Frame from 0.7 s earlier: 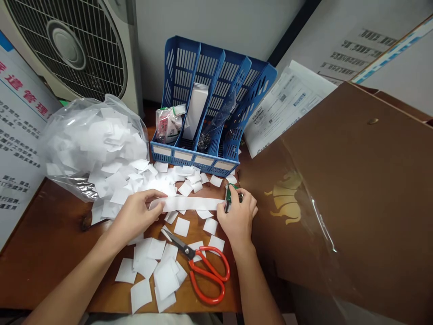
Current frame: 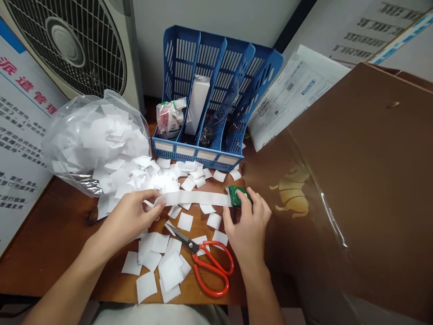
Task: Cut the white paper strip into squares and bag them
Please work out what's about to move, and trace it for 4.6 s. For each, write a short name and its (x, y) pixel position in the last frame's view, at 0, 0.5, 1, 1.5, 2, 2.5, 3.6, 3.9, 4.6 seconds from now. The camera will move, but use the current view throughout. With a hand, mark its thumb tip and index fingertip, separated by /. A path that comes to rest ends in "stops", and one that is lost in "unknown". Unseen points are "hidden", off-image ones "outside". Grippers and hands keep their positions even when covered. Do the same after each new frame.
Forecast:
red-handled scissors: (202, 256) (202, 256) (202, 256) (202, 256) (202, 256) (202, 256) (202, 256) (199, 253) (191, 266)
left hand: (169, 201)/(164, 209) (166, 200)/(163, 194) (170, 204)/(168, 212) (165, 206)/(169, 218) (166, 210)/(169, 219) (162, 207)/(161, 218) (165, 207)/(168, 211) (165, 204)/(167, 210) (174, 215)/(173, 218)
right hand: (229, 208)/(235, 195) (175, 230)/(174, 230) (177, 210)/(174, 214) (171, 211)/(164, 206) (167, 212)/(158, 207) (166, 209)/(158, 205) (204, 243)/(199, 238) (218, 268)/(204, 249) (182, 223)/(182, 220)

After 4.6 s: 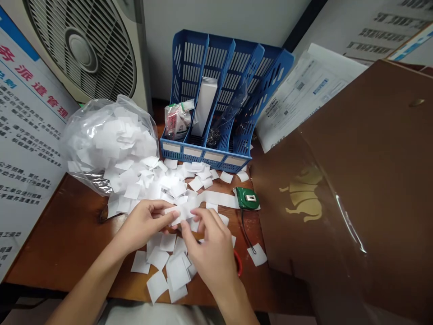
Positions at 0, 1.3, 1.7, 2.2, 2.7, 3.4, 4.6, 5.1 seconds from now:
white paper strip: (204, 197) (200, 194) (221, 198) (223, 201) (224, 202) (188, 218) (200, 195) (200, 196)
red-handled scissors: (237, 263) (237, 263) (237, 263) (237, 263) (237, 263) (237, 263) (207, 254) (209, 259)
left hand: (183, 215)/(181, 218) (178, 210)/(175, 218) (178, 215)/(180, 222) (180, 215)/(175, 218) (179, 216)/(175, 221) (184, 220)/(177, 226) (174, 209)/(174, 213) (176, 211)/(175, 218)
right hand: (190, 223)/(190, 220) (177, 216)/(171, 204) (183, 205)/(175, 198) (176, 206)/(177, 207) (177, 209)/(178, 211) (178, 212)/(178, 215) (228, 273)/(214, 254) unknown

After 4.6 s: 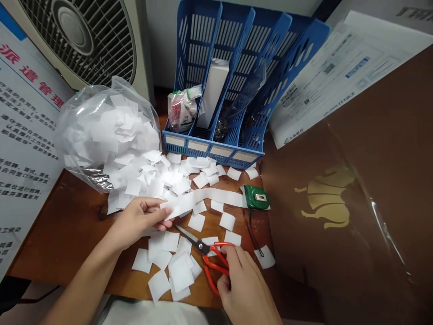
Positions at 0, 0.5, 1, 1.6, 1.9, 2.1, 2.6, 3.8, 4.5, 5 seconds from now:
white paper strip: (205, 193) (206, 196) (207, 197) (209, 197) (209, 198) (209, 198) (209, 198) (254, 193) stops
red-handled scissors: (210, 255) (213, 262) (216, 273) (205, 255) (205, 255) (206, 256) (205, 256) (205, 264) (228, 261) (220, 256)
white paper square: hidden hidden hidden hidden hidden hidden hidden (179, 215) (171, 208) (157, 183)
left hand: (176, 209)/(176, 212) (178, 211)/(178, 217) (182, 213)/(183, 219) (185, 214)/(185, 220) (186, 214)/(186, 220) (187, 215)/(186, 221) (187, 216)/(186, 221) (185, 215)/(183, 222) (176, 207)/(170, 218) (164, 184)/(154, 204)

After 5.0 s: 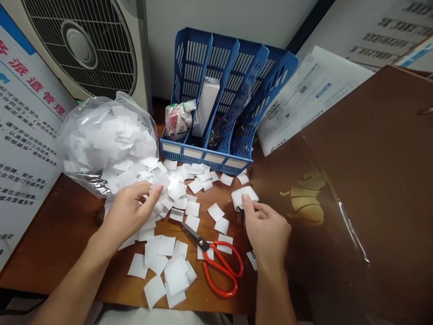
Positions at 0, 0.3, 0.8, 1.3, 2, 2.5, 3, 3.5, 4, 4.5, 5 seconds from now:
white paper strip: (244, 196) (235, 188) (215, 186) (233, 201) (228, 203) (229, 206) (233, 205) stops
white paper square: (156, 188) (145, 179) (172, 200) (185, 216) (196, 220) stops
left hand: (162, 189)/(152, 208) (152, 182)/(149, 180) (183, 193)/(181, 200) (187, 205)/(183, 214) (199, 219)/(193, 223) (198, 223)/(194, 223) (198, 217)/(193, 212) (199, 216)/(193, 214) (198, 223)/(194, 215) stops
right hand: (244, 198)/(248, 211) (232, 190)/(235, 193) (212, 198)/(210, 202) (203, 208)/(192, 195) (201, 212)/(197, 217) (198, 216)/(200, 222) (201, 212)/(201, 220) (202, 214)/(199, 219) (202, 213)/(199, 218) (201, 215)/(200, 220) (200, 215)/(199, 222)

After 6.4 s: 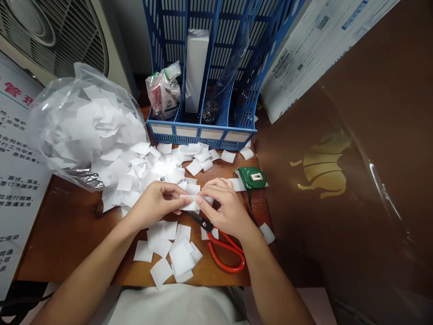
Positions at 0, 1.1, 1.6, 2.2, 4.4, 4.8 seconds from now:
white paper strip: (233, 184) (233, 185) (205, 198) (205, 199) (213, 188) (213, 190)
red-handled scissors: (218, 239) (218, 239) (218, 239) (218, 239) hidden (204, 244)
left hand: (194, 201)/(191, 203) (192, 201)/(190, 203) (193, 199)/(188, 200) (192, 200)/(188, 201) (190, 193)/(186, 197) (191, 195)/(188, 199)
right hand: (198, 199)/(198, 204) (197, 199)/(199, 205) (190, 213)/(187, 192) (191, 210)/(185, 194) unknown

